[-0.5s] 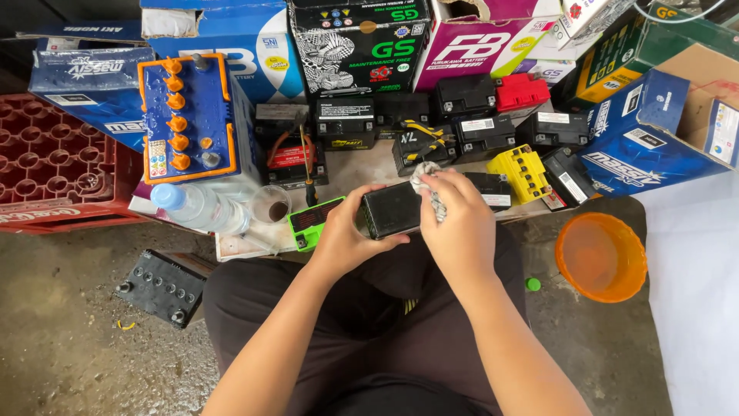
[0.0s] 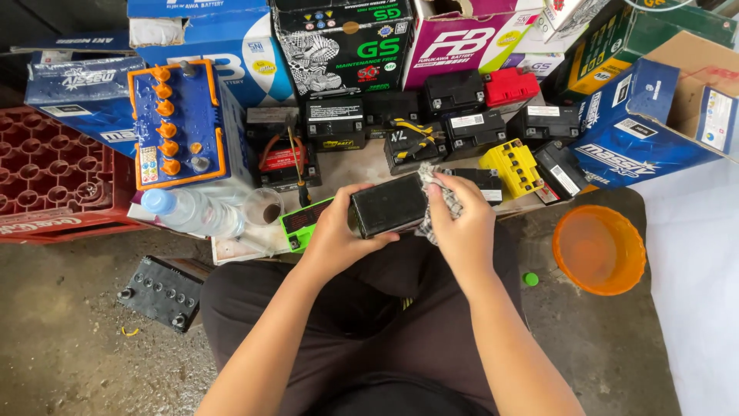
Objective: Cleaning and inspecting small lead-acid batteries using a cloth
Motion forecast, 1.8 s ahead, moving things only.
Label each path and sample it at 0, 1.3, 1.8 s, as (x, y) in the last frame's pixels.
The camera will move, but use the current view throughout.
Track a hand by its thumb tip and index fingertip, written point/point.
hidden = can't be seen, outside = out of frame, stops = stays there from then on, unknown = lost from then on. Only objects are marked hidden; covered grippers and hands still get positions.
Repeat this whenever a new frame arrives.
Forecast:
small black battery: (390, 205) (429, 188) (426, 196)
grey and white checked cloth: (438, 201) (490, 215) (385, 198)
left hand: (395, 243)/(369, 187) (439, 216)/(408, 161) (415, 235)/(390, 180)
right hand: (431, 189)/(432, 178) (503, 203)/(507, 189) (376, 215)/(374, 200)

